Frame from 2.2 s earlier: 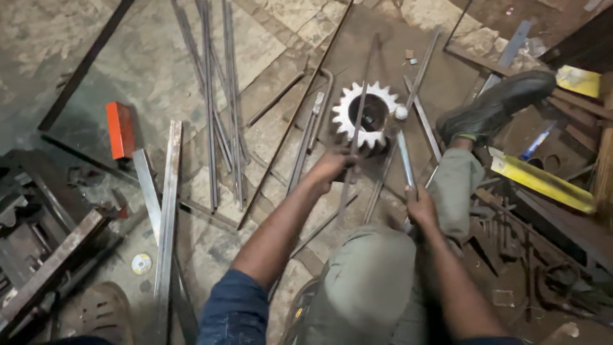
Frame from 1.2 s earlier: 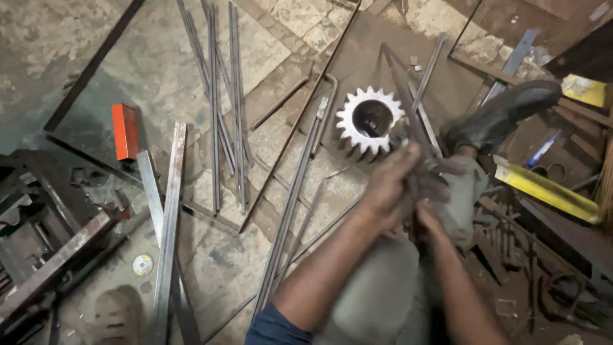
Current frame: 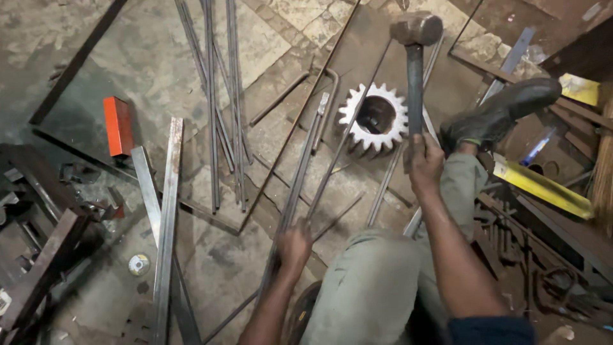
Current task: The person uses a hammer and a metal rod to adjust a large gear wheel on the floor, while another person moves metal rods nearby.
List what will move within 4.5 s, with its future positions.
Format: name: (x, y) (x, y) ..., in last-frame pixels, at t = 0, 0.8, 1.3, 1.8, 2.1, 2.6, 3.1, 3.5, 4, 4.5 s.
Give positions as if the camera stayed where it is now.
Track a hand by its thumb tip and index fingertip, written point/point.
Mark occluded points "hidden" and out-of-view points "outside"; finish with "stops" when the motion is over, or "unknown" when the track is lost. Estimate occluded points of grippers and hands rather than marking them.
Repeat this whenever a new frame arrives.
hammer with steel handle: (416, 81) (388, 165) (385, 158) (395, 170) (412, 144) (392, 132) (388, 155) (386, 154) (395, 169) (419, 115)
long thin metal rod: (347, 134) (391, 122) (428, 109) (375, 128) (367, 103) (369, 98) (393, 110) (420, 98) (380, 115) (351, 131)
left hand: (308, 226)/(305, 224) (384, 170)/(396, 178) (433, 142)/(456, 163) (373, 179)/(374, 191) (338, 177)/(341, 188) (340, 175)/(338, 176) (394, 165)/(403, 177) (434, 122)/(443, 139) (373, 122)/(386, 131) (312, 211)/(314, 216)
right hand: (415, 139)/(407, 146) (401, 201)/(394, 207) (390, 203)/(400, 188) (408, 210)/(400, 221) (422, 189)/(415, 197) (404, 176)/(396, 185) (405, 204)/(400, 211) (399, 202)/(402, 200) (408, 207)/(399, 215) (421, 165)/(413, 169)

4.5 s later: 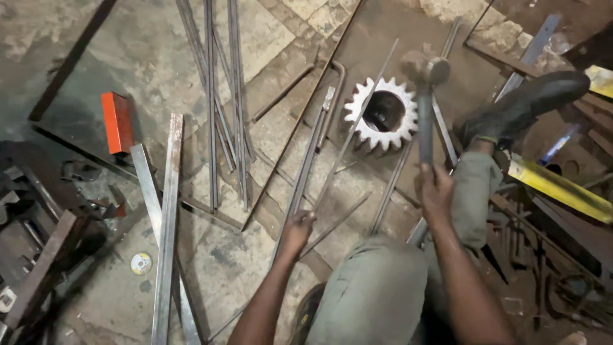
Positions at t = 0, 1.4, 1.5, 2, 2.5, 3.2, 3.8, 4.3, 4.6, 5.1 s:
hammer with steel handle: (424, 117) (412, 170) (421, 172) outside (567, 183) (455, 173) (438, 186) (446, 196) (444, 198) (459, 159)
long thin metal rod: (352, 132) (384, 97) (381, 109) (305, 198) (324, 176) (379, 118) (469, 103) (472, 125) (472, 113) (390, 93)
left hand: (312, 215)/(313, 220) (313, 135)/(348, 126) (337, 170)/(341, 165) (303, 236)/(305, 235) (311, 225)/(306, 219) (369, 156)/(372, 159) (467, 140)/(485, 148) (475, 143)/(497, 150) (472, 135)/(492, 147) (358, 164)/(351, 175)
right hand: (426, 170)/(417, 173) (430, 202)/(417, 216) (443, 205)/(424, 215) outside outside (449, 196)/(441, 201) (421, 203)/(414, 212) (431, 212)/(425, 222) (437, 223)/(429, 231) (447, 187)/(434, 198)

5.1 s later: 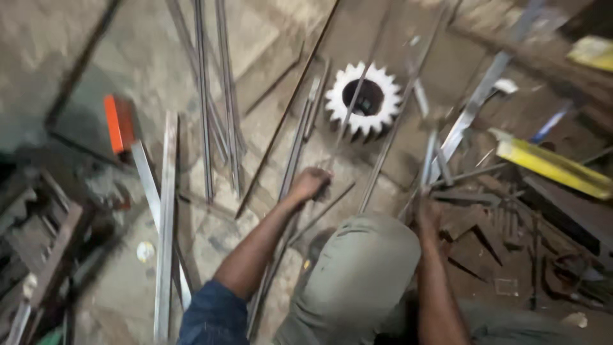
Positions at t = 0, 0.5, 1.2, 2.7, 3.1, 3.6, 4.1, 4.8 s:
hammer with steel handle: (428, 158) (381, 110) (384, 156) (422, 97) (397, 103) (398, 112) (544, 155) outside
long thin metal rod: (352, 105) (341, 103) (354, 113) (323, 169) (323, 179) (321, 152) (298, 73) outside
left hand: (332, 171)/(329, 182) (288, 187)/(289, 186) (354, 150)/(363, 159) (281, 252)/(282, 260) (279, 254)/(280, 256) (281, 236)/(282, 241) (309, 105)/(315, 103) (361, 69)/(365, 85)
right hand: (420, 185)/(410, 196) (389, 153)/(390, 156) (393, 191)/(392, 195) (426, 147)/(422, 154) (400, 132)/(396, 147) (402, 143)/(401, 157) (589, 130)/(567, 147) outside

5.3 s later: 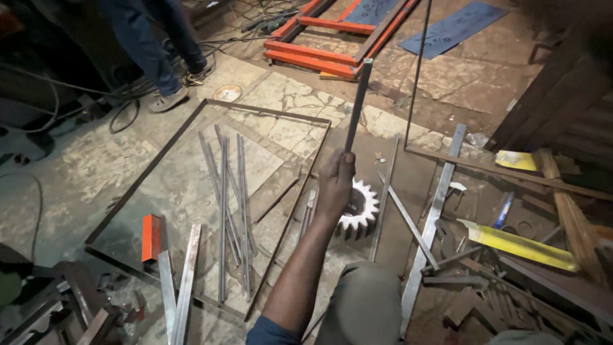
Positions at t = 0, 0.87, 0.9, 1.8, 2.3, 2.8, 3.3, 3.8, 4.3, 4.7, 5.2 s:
hammer with steel handle: (467, 209) (418, 289) (417, 294) (421, 284) (412, 260) (419, 243) (419, 244) (418, 246) (421, 250) (420, 253) (412, 261)
long thin metal rod: (354, 120) (305, 163) (301, 166) (300, 258) (300, 264) (305, 244) (356, 180) (353, 196) (389, 178) (387, 169) (355, 199)
left hand: (350, 152)/(354, 163) (300, 236)/(298, 240) (297, 238)/(294, 243) (293, 288)/(287, 283) (300, 289)/(300, 280) (298, 277)/(293, 283) (333, 240)/(334, 238) (333, 255)/(333, 261) (393, 191)/(399, 198) (390, 179)/(402, 185) (342, 249)/(343, 260)
right hand: (483, 50)/(501, 65) (397, 260)/(397, 261) (395, 263)/(394, 263) (409, 273)/(407, 255) (414, 260)/(408, 247) (414, 240)/(413, 242) (417, 241)/(414, 243) (413, 237)/(409, 239) (417, 242)/(413, 242) (419, 250)/(412, 247) (416, 286)/(422, 263)

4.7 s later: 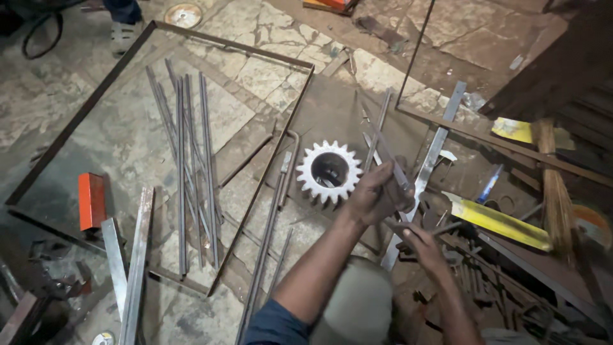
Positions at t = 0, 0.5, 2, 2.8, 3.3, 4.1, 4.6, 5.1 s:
hammer with steel handle: (404, 235) (392, 237) (378, 190) (377, 178) (372, 199) (374, 213) (378, 231) (375, 193)
long thin metal rod: (385, 149) (338, 171) (353, 139) (350, 149) (334, 151) (375, 160) (372, 162) (327, 160)
left hand: (388, 163)/(402, 171) (319, 228)/(320, 240) (318, 205)/(314, 211) (301, 229)/(292, 231) (296, 221)/(290, 220) (372, 167)/(379, 171) (367, 168)/(380, 172) (309, 218)/(304, 229)
right hand: (404, 232)/(396, 227) (394, 265)/(402, 239) (388, 222)/(394, 216) (383, 207)/(387, 209) (383, 226)/(389, 222) (376, 225)/(385, 221) (375, 240)/(380, 232) (380, 224)/(382, 241)

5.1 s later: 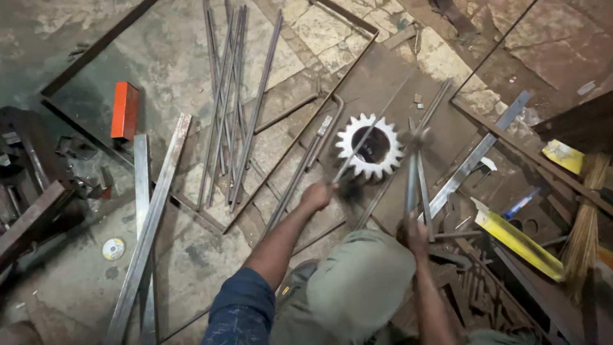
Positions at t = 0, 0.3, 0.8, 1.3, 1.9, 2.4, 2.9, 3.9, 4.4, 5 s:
hammer with steel handle: (413, 177) (440, 148) (411, 126) (393, 185) (383, 178) (393, 209) (435, 154) (399, 191) (404, 205) (409, 170)
long thin metal rod: (369, 132) (366, 126) (338, 159) (363, 145) (440, 142) (397, 156) (365, 132) (383, 149) (415, 143) (353, 151)
left hand: (336, 187)/(328, 197) (315, 188)/(309, 187) (280, 226)/(275, 228) (317, 204)/(314, 209) (443, 155)/(455, 167) (395, 152)/(403, 166) (314, 199)/(308, 203) (387, 162)/(391, 172) (405, 131)/(421, 140) (342, 188)/(346, 202)
right hand: (411, 210)/(407, 226) (414, 189)/(410, 194) (410, 173)/(400, 187) (400, 217)/(401, 224) (393, 225)/(390, 229) (396, 222)/(388, 235) (434, 203)/(422, 217) (405, 218)/(405, 237) (405, 222)/(403, 242) (414, 207)/(407, 223)

